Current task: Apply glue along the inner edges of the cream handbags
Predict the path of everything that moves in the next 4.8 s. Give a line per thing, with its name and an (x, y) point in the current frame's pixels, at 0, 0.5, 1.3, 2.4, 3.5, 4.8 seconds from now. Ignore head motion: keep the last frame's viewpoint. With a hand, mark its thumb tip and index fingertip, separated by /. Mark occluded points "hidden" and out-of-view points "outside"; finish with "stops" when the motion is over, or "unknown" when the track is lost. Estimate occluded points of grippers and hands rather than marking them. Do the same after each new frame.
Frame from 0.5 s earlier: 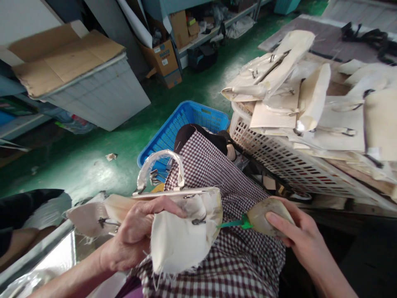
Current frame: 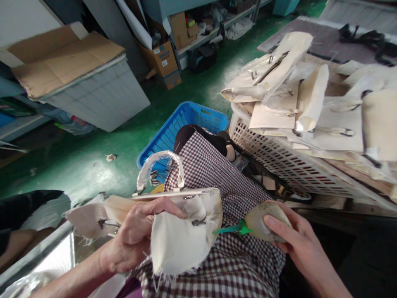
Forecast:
cream handbag with zipper: (158, 220) (158, 215) (158, 215) hidden hidden (177, 170)
glue bottle with green nozzle: (264, 222) (270, 211) (261, 201) (256, 195) (258, 186) (353, 200)
right hand: (265, 214)/(262, 208) (271, 208)/(274, 199) (263, 204)/(263, 187) (258, 198)/(262, 184) (259, 192)/(264, 172) (385, 204)/(335, 182)

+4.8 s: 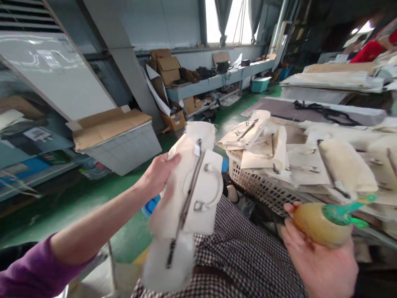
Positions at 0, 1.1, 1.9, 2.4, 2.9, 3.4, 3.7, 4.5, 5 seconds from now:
cream handbag with zipper: (186, 197) (206, 231) (190, 208) (189, 205) (187, 229) (190, 233) (189, 236) stops
glue bottle with green nozzle: (323, 223) (291, 213) (246, 179) (271, 174) (302, 224) (281, 224) (279, 224) (279, 252) (283, 261)
left hand: (186, 158)/(187, 163) (174, 222)/(175, 202) (236, 245)/(241, 257) (202, 189)/(210, 193) (209, 193)/(208, 192) (210, 193)/(210, 193) (211, 195)/(211, 196) (214, 199)/(215, 198) (215, 197)/(215, 197)
right hand: (342, 222)/(306, 208) (313, 217)/(275, 208) (267, 175)/(246, 189) (289, 169)/(271, 168) (310, 225)/(297, 206) (281, 225)/(281, 205) (277, 224)/(277, 204) (279, 254)/(272, 225) (285, 264)/(275, 231)

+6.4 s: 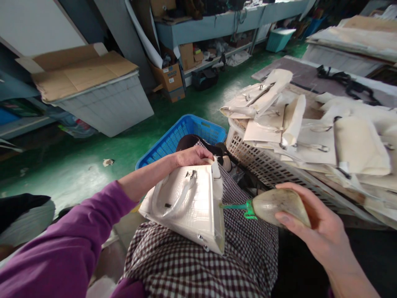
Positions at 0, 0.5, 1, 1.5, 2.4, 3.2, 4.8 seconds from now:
cream handbag with zipper: (185, 204) (184, 190) (170, 174) (166, 178) (167, 179) (169, 180) hidden
glue bottle with green nozzle: (277, 207) (309, 211) (278, 206) (261, 194) (259, 201) (260, 199) (261, 208)
left hand: (213, 169)/(213, 168) (204, 155)/(203, 156) (178, 155)/(190, 165) (176, 168)/(191, 178) (178, 174)/(196, 182) (180, 174)/(197, 182) unknown
right hand: (278, 212)/(280, 191) (317, 209)/(306, 190) (283, 208)/(287, 193) (262, 194)/(267, 185) (261, 201)/(265, 193) (262, 198)/(267, 191) (264, 205)/(267, 198)

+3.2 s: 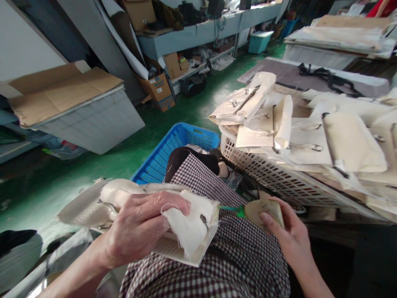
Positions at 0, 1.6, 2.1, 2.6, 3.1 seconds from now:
cream handbag with zipper: (152, 219) hidden (150, 237) (150, 238) (153, 235)
glue bottle with green nozzle: (261, 214) (263, 224) (264, 238) (267, 250) (266, 231)
right hand: (263, 213)/(267, 202) (266, 222)/(268, 210) (265, 230)/(260, 221) (268, 241)/(262, 231) (266, 227)/(268, 217)

